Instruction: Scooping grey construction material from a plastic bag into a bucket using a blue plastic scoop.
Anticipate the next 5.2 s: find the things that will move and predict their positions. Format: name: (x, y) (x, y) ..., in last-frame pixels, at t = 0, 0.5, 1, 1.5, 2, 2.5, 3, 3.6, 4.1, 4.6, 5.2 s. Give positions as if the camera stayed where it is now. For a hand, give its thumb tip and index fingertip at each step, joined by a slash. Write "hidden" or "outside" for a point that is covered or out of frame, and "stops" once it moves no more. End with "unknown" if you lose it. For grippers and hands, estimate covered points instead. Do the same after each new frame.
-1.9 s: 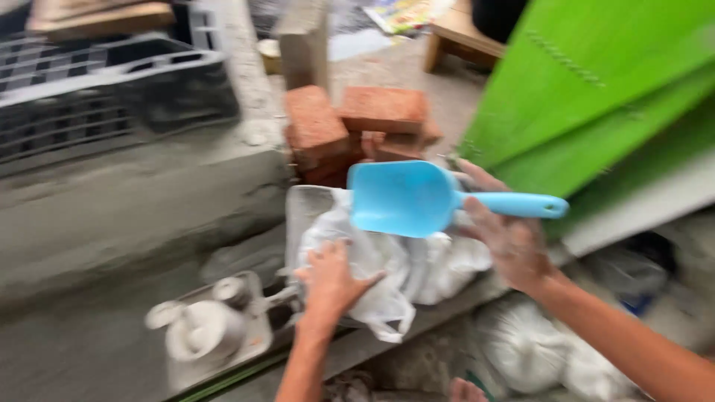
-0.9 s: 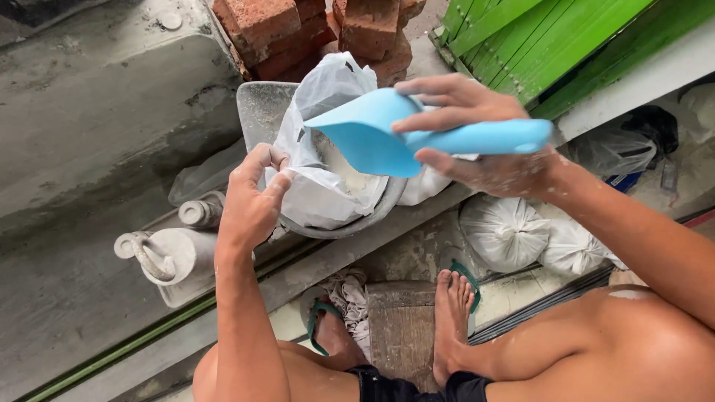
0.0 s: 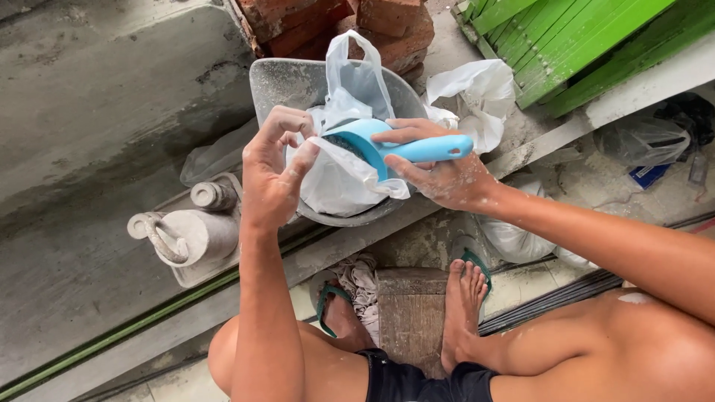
blue plastic scoop: (382, 147) (393, 142) (412, 121) (480, 67) (614, 70) (518, 113) (521, 77) (453, 71) (402, 123) (391, 150) (385, 157)
thin white plastic bag with handles: (341, 156) (341, 152) (338, 154) (349, 153) (333, 146) (333, 146) (333, 146) (352, 160) (349, 163) stops
white plastic bag of grey powder: (469, 103) (469, 103) (469, 103) (469, 103) (485, 126) (474, 124) (467, 136) (473, 110) stops
left hand: (316, 140)/(313, 142) (325, 139)/(320, 142) (295, 148)/(292, 156) (293, 111)/(308, 118) (466, 133)/(433, 110) (425, 120)/(410, 124) (415, 126)/(414, 120) (348, 185)/(359, 157) (314, 209)/(327, 214) (322, 208)/(332, 214) (331, 141)/(307, 137)
right hand: (387, 151)/(374, 133) (401, 132)/(389, 116) (456, 100)/(434, 92) (567, 51)/(524, 34) (695, 78)/(661, 60) (529, 116)/(537, 94) (536, 85)/(540, 55) (521, 67)/(506, 22) (421, 148)/(405, 117) (395, 173)/(375, 154) (390, 181)/(370, 159)

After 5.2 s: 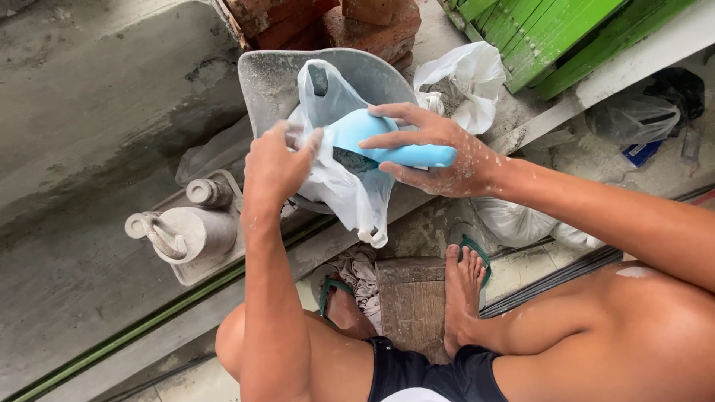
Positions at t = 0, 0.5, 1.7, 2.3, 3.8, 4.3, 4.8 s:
blue plastic scoop: (374, 138) (376, 133) (378, 125) (406, 91) (455, 96) (488, 90) (491, 123)
thin white plastic bag with handles: (338, 156) (338, 138) (336, 134) (330, 135) (325, 142) stops
white plastic bag of grey powder: (458, 89) (458, 89) (458, 89) (458, 89) (446, 115) (445, 122) (445, 122)
left hand: (321, 128)/(297, 127) (306, 78)/(311, 82) (305, 82)/(308, 84) (270, 72)/(268, 64) (417, 125)/(424, 127) (402, 128)/(404, 106) (344, 161)/(366, 132)
right hand: (381, 162)/(359, 141) (387, 130)/(374, 114) (387, 109)/(373, 99) (459, 64)/(435, 50) (461, 114)/(457, 91) (497, 108)/(493, 75) (507, 135)/(509, 93)

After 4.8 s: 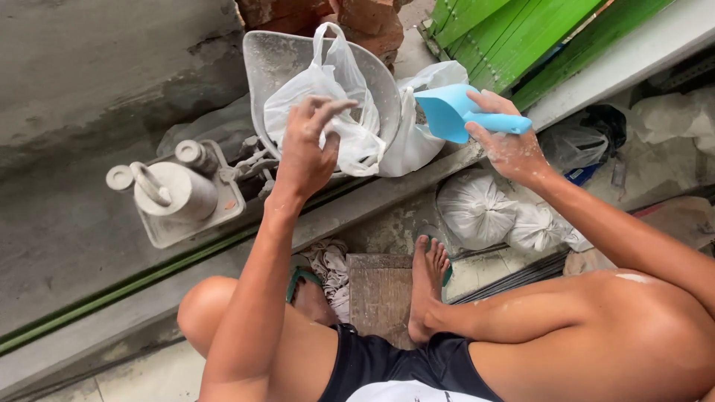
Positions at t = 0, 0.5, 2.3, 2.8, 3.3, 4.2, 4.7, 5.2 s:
blue plastic scoop: (456, 113) (482, 76) (400, 20) (422, 28) (395, 53) (354, 108) (360, 116) (352, 115)
thin white plastic bag with handles: (324, 112) (320, 115) (343, 129) (343, 129) (343, 129) (311, 134) (306, 133) (312, 127)
left hand: (332, 128)/(354, 101) (368, 169)/(373, 129) (304, 145)/(310, 130) (308, 115)/(303, 106) (307, 121)/(314, 107) (299, 130)/(251, 104) (282, 131)/(283, 137) (297, 120)/(296, 135)
right hand: (468, 123)/(471, 89) (490, 79)/(501, 32) (400, 32)/outside (429, 31)/(447, 24) (401, 39)/(436, 65) (352, 103)/(346, 82) (351, 132)/(343, 104) (348, 120)/(349, 93)

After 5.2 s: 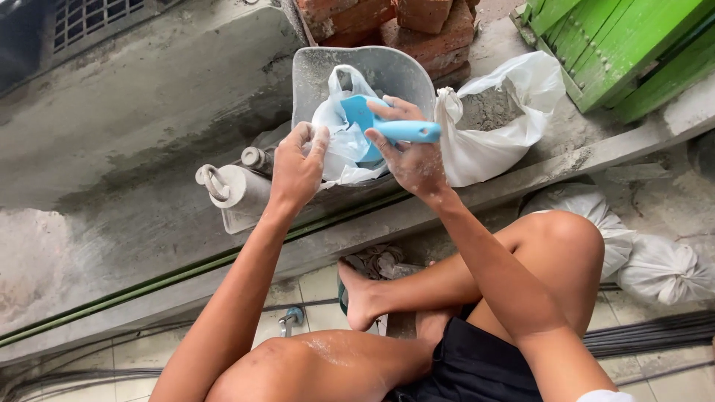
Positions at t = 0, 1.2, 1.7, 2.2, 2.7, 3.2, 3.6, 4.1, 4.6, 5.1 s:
blue plastic scoop: (374, 125) (576, 99) (497, 117) (527, 62) (375, 118) (365, 133) (372, 132) (361, 135) (399, 105) (439, 97)
thin white plastic bag with handles: (341, 136) (354, 128) (354, 128) (354, 128) (333, 144) (334, 149) (340, 153) (329, 153) (346, 151) (346, 151)
white plastic bag of grey powder: (494, 123) (481, 140) (485, 134) (479, 129) stops
left hand: (324, 130)/(327, 143) (431, 132)/(439, 124) (432, 136)/(441, 135) (364, 135)/(312, 92) (314, 130)/(316, 142) (315, 115)/(324, 90) (305, 131)/(320, 134) (292, 118)/(317, 129) (307, 102)/(283, 69) (351, 111)/(332, 67)
right hand: (370, 130)/(372, 102) (610, 92)/(614, 71) (491, 124)/(490, 101) (534, 89)/(551, 53) (371, 138)/(355, 113) (361, 161)/(347, 140) (380, 140)/(373, 117) (358, 161)/(346, 141) (406, 117)/(404, 85) (457, 102)/(456, 69)

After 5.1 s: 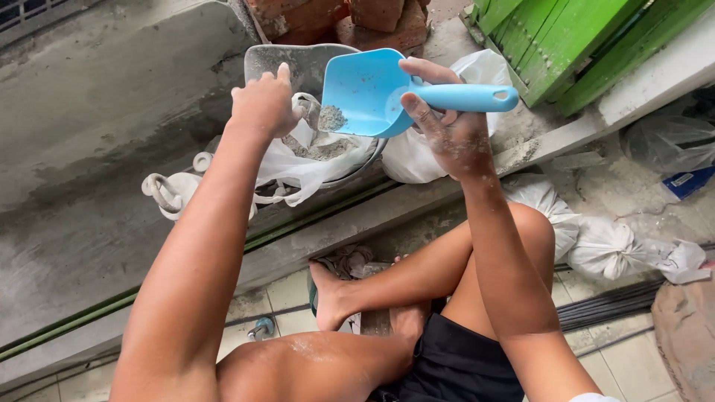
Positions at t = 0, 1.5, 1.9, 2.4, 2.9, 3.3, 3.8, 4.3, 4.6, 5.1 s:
blue plastic scoop: (391, 94) (323, 134) (327, 123) (333, 106) (369, 80) (499, 45) (517, 117) (475, 112) (466, 112) (466, 114)
thin white plastic bag with handles: (311, 154) (289, 140) (297, 136) (302, 127) (303, 128) (310, 113) stops
white plastic bag of grey powder: (447, 128) (447, 128) (447, 128) (447, 128) (447, 128) (447, 128) (441, 130) (434, 131) (433, 132) (427, 131)
left hand: (306, 110)/(283, 65) (275, 133)/(271, 126) (295, 90)/(300, 107) (280, 80)/(282, 107) (238, 75)/(242, 90) (371, 81)/(374, 61) (397, 128)/(412, 104) (393, 122)/(415, 97) (390, 122)/(414, 98) (387, 133)/(415, 110)
right hand: (408, 98)/(406, 66) (313, 151)/(299, 128) (309, 139)/(307, 111) (336, 111)/(336, 83) (406, 77)/(402, 48) (559, 60)/(558, 28) (549, 120)/(559, 103) (482, 119)/(492, 99) (468, 125)/(476, 103) (458, 133)/(456, 113)

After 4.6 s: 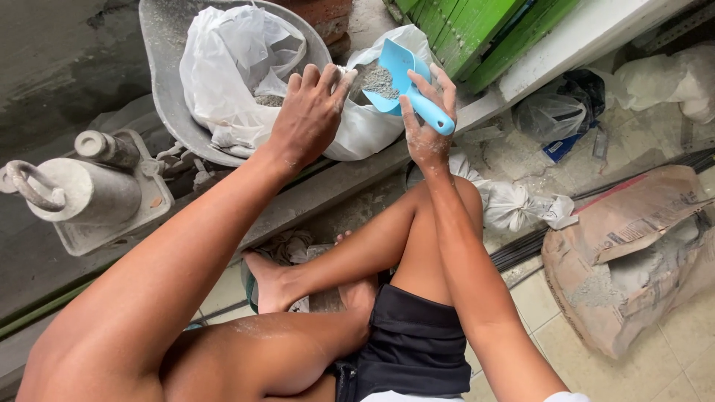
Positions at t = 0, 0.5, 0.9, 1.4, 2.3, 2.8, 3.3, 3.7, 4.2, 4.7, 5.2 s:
blue plastic scoop: (402, 84) (403, 86) (462, 45) (308, 43) (260, 80) (243, 142) (246, 150) (261, 159) (250, 154) (242, 146) (240, 143)
thin white plastic bag with handles: (237, 76) (237, 76) (237, 76) (231, 91) (198, 92) (226, 135) (253, 130) (248, 125) (249, 124) (259, 119) (259, 119)
left hand: (328, 94)/(350, 69) (325, 106)/(353, 81) (252, 97)/(239, 73) (213, 87)/(217, 111) (165, 56)/(173, 42) (240, 49)/(214, 14) (284, 98)/(251, 96) (256, 100)/(260, 93) (252, 94)/(240, 76) (264, 91)/(223, 63) (246, 58)/(233, 66)
right hand: (405, 97)/(411, 75) (396, 105)/(393, 84) (479, 74)/(506, 46) (337, 68)/(321, 30) (272, 95)/(259, 64) (251, 163)/(219, 161) (275, 171)/(226, 170) (289, 176)/(231, 169) (286, 176)/(229, 173) (267, 173)/(229, 172) (265, 170)/(229, 170)

